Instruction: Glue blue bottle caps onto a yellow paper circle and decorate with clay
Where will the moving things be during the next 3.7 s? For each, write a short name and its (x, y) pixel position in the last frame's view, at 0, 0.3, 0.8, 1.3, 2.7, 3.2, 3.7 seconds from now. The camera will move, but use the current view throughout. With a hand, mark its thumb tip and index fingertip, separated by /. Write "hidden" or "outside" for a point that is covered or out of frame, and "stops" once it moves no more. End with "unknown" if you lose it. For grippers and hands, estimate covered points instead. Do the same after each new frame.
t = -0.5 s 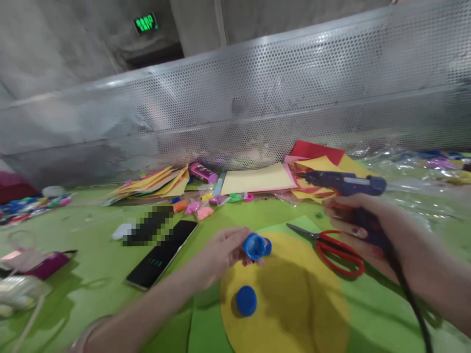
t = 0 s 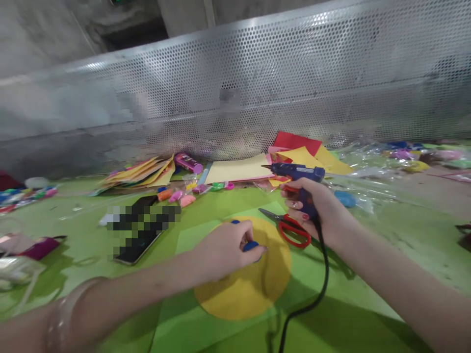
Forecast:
blue bottle cap: (251, 247) (255, 252) (258, 254) (260, 254) (258, 264) stops
left hand: (264, 250)/(249, 248) (271, 253)/(252, 250) (272, 255)/(255, 253) (275, 255)/(259, 252) unknown

